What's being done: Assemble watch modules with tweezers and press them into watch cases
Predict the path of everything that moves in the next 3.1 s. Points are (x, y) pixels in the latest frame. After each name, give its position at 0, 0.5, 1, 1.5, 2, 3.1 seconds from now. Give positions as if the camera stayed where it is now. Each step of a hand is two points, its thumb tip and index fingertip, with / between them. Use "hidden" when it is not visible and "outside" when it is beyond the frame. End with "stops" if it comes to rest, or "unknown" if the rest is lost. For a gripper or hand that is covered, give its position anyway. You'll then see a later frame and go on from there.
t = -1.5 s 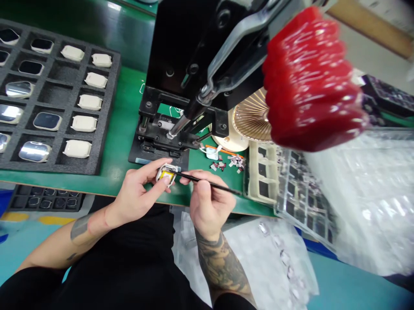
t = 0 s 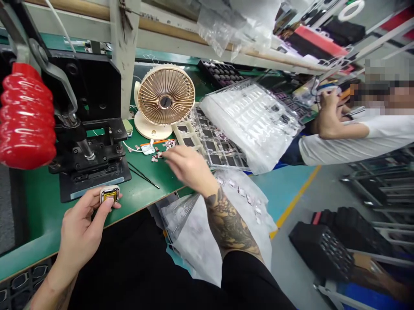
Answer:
left hand: (114, 198)/(113, 189) (114, 197)/(113, 188) (115, 200)/(113, 189) (118, 201)/(118, 192) (121, 201)/(122, 203) (118, 203)/(116, 200)
right hand: (169, 160)/(160, 157) (189, 129)/(180, 130) (188, 131)/(184, 133) (192, 128)/(188, 123) (116, 196)/(113, 193) (120, 205)/(121, 199)

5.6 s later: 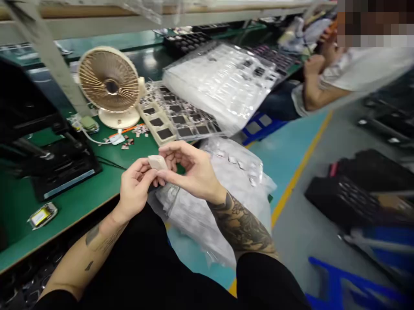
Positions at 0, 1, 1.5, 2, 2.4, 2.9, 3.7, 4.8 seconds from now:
cream watch case: (157, 163) (125, 161) (119, 162) (126, 161) (111, 161) (108, 162) (112, 168) (119, 170)
small flex connector: hidden hidden hidden hidden (154, 137) hidden hidden (140, 154)
left hand: (161, 167)/(160, 162) (128, 163)/(129, 161) (129, 165)/(127, 162) (129, 164)/(126, 163) (115, 159)/(116, 156) (113, 160)/(110, 154) (122, 168)/(116, 159) (127, 169)/(123, 166)
right hand: (157, 174)/(159, 155) (133, 159)/(127, 159) (130, 161)/(126, 160) (131, 158)/(129, 160) (157, 133)/(154, 135) (156, 113)/(154, 113) (151, 92)/(152, 95) (138, 157)/(139, 153)

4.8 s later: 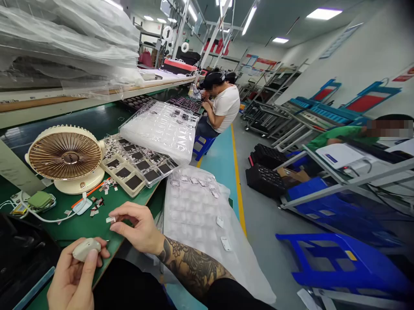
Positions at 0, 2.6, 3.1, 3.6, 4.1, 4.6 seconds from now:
cream watch case: (86, 250) hidden hidden (82, 262) (82, 261) (69, 278)
right hand: (109, 226)/(108, 218) (96, 224)/(104, 221) (96, 225)/(108, 227) (97, 220)/(108, 222) (99, 217)/(107, 220) (97, 215)/(103, 221)

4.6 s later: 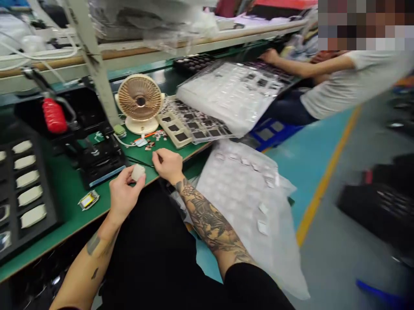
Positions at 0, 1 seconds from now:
right hand: (156, 149)/(158, 156) (140, 175)/(137, 164)

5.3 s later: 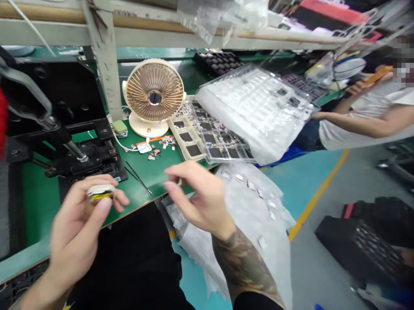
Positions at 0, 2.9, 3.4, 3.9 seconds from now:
watch module with yellow battery: (100, 195) hidden hidden (176, 238)
stack of translucent plastic trays: (249, 224) (249, 224) (243, 231) (231, 227)

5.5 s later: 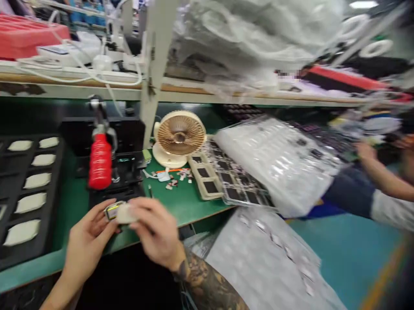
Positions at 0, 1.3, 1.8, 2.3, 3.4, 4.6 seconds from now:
watch module with yellow battery: (113, 210) (98, 228) (106, 223) (111, 219) hidden hidden
cream watch case: (126, 214) (183, 203) (183, 203) (183, 203) hidden hidden
left hand: (118, 215)/(113, 200) (101, 225)/(101, 214) unknown
right hand: (132, 220)/(127, 209) (186, 201)/(187, 193) (215, 197)/(220, 185) (136, 266)/(128, 252) outside outside

